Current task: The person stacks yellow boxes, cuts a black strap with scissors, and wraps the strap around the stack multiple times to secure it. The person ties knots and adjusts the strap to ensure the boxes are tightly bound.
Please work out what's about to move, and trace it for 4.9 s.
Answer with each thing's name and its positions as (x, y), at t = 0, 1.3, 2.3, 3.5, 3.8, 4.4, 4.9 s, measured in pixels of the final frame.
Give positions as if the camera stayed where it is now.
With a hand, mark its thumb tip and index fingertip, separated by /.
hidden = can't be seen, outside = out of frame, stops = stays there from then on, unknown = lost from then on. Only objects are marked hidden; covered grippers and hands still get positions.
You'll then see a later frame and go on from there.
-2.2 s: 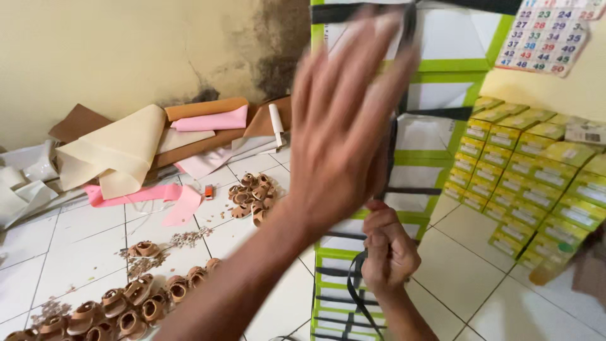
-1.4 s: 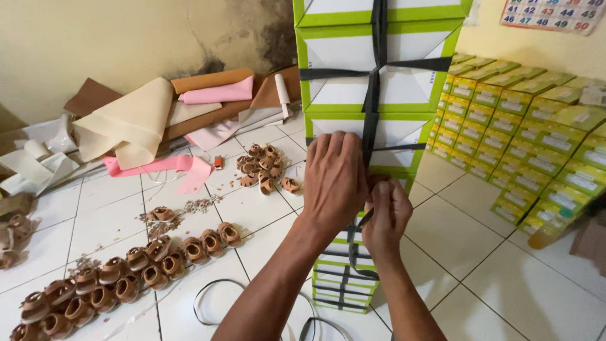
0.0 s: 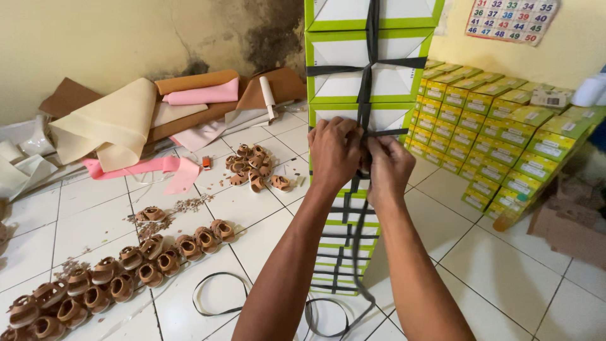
long black strap: (363, 213) (314, 244) (349, 234) (309, 273) (303, 265) (328, 247) (328, 247)
left hand: (357, 133)/(357, 133) (318, 199)/(336, 201) outside (292, 316)/(301, 320) outside (317, 206)/(296, 172) (319, 202)/(305, 171)
right hand: (372, 138)/(371, 143) (327, 240)/(322, 239) (377, 232)/(349, 228) (316, 293)/(298, 295) (302, 261)/(290, 250) (375, 206)/(395, 171) (374, 209)/(384, 183)

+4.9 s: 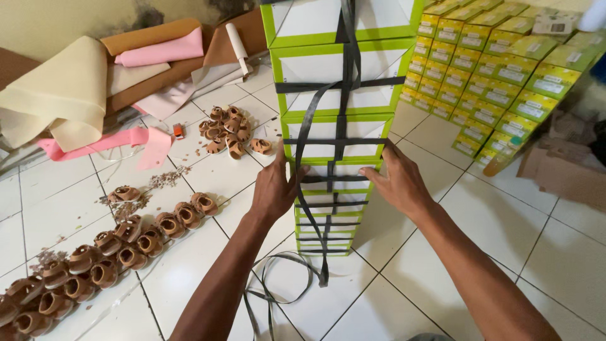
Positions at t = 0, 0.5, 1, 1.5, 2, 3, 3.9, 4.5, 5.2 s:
long black strap: (312, 218) (312, 218) (312, 218) (377, 167) (358, 107) (340, 197) (392, 197) (340, 213) (368, 178)
left hand: (304, 168)/(285, 134) (305, 211)/(294, 190) (302, 213)/(297, 203) (310, 160)/(306, 136) (335, 97)/(289, 57) (330, 171)/(328, 143) (330, 144)/(330, 142) (328, 140)/(327, 140) (332, 140)/(330, 137)
right hand: (364, 170)/(374, 140) (365, 220)/(362, 205) (367, 224)/(372, 232) (352, 71)/(333, 88) outside (360, 180)/(344, 187) (418, 206)/(397, 190) (327, 172)/(329, 162) (373, 167)/(368, 157)

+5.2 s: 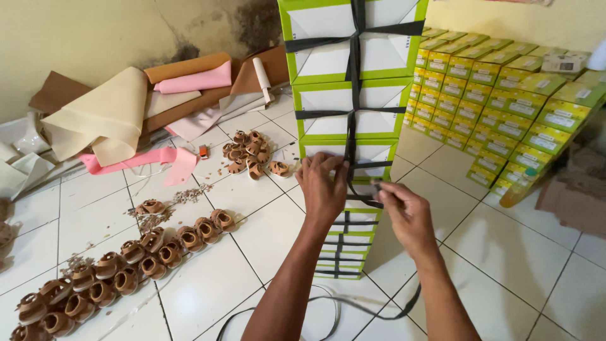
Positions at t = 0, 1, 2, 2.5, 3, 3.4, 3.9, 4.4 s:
long black strap: (379, 199) (347, 214) (357, 196) (359, 191) (363, 206) (335, 213) (310, 255) (305, 269)
left hand: (346, 163)/(343, 160) (350, 167)/(349, 164) (350, 166)/(348, 165) (334, 164)/(339, 160) (331, 154)/(330, 156) (303, 212)/(304, 200) (303, 247)/(319, 248) (297, 280)/(315, 283)
right hand: (384, 190)/(380, 180) (358, 175)/(362, 172) (359, 180)/(357, 172) (367, 178)/(370, 174) (383, 183)/(386, 173) (355, 171)/(357, 178) outside outside

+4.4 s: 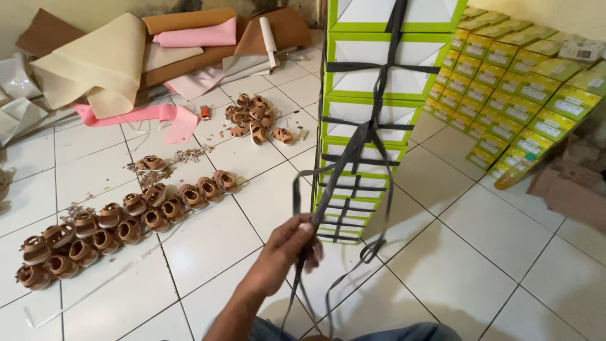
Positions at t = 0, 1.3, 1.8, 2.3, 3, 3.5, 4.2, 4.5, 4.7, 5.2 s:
long black strap: (311, 227) (341, 212) (338, 233) (329, 228) (344, 176) (357, 171) (423, 207) (405, 148) (403, 176) (353, 222)
left hand: (302, 237)/(318, 242) (300, 297)/(308, 300) (271, 196)/(272, 182) (307, 163)/(312, 135) (343, 140)/(318, 112) (351, 143)/(328, 117) (352, 143)/(326, 120) (353, 144)/(326, 121) (353, 146)/(325, 123) (327, 178)/(327, 149)
right hand: (303, 307)/(286, 300) (362, 196)/(338, 192) (335, 256)/(331, 251) (399, 161)/(387, 149) (371, 136)/(362, 144) (378, 134)/(369, 134) (381, 115)/(374, 115) (380, 37)/(373, 47) (385, 93)/(383, 101) (379, 194)/(369, 209)

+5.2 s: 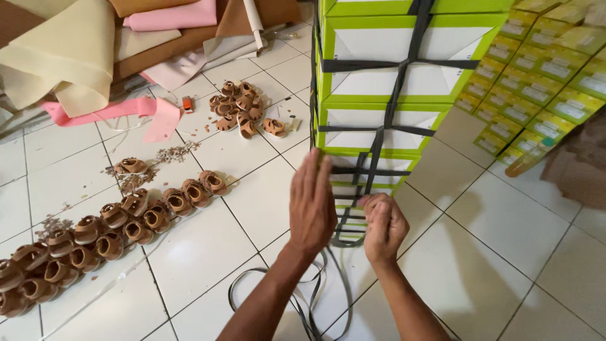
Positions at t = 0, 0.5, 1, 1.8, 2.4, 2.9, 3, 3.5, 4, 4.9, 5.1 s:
long black strap: (355, 227) (347, 242) (342, 239) (392, 226) (352, 226) (343, 219) (341, 218) (350, 206) (361, 193) (332, 255) (379, 257)
left hand: (325, 185)/(323, 153) (356, 193)/(345, 171) (356, 180)/(346, 168) (337, 175)/(337, 167) (343, 175)/(348, 167) (334, 177)/(343, 174) (328, 174)/(336, 169) (322, 162)/(323, 166) (367, 247)/(365, 244) (327, 265)/(348, 259) outside
right hand: (385, 203)/(373, 219) (378, 201)/(367, 217) (373, 190)/(361, 207) (438, 211)/(426, 206) (360, 177)/(360, 177) (367, 174)/(354, 173) (368, 172)/(353, 172) (396, 195)/(392, 185) (384, 157)/(362, 164) outside (428, 257)/(382, 254)

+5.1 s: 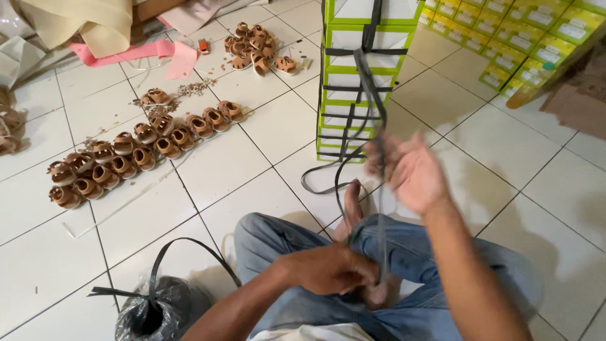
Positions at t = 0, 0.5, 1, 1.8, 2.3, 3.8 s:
long black strap: (379, 156) (331, 137) (339, 151) (334, 141) (376, 141) (356, 141)
left hand: (355, 281)/(367, 284) (321, 139)/(332, 149) (331, 147)/(343, 146) (326, 265)/(327, 264) (334, 200)/(334, 199) (354, 126)/(350, 110)
right hand: (419, 136)/(380, 140) (325, 243)/(318, 241) (326, 256)/(325, 257) (350, 115)/(347, 109) (374, 63)/(364, 68) (372, 131)/(362, 141)

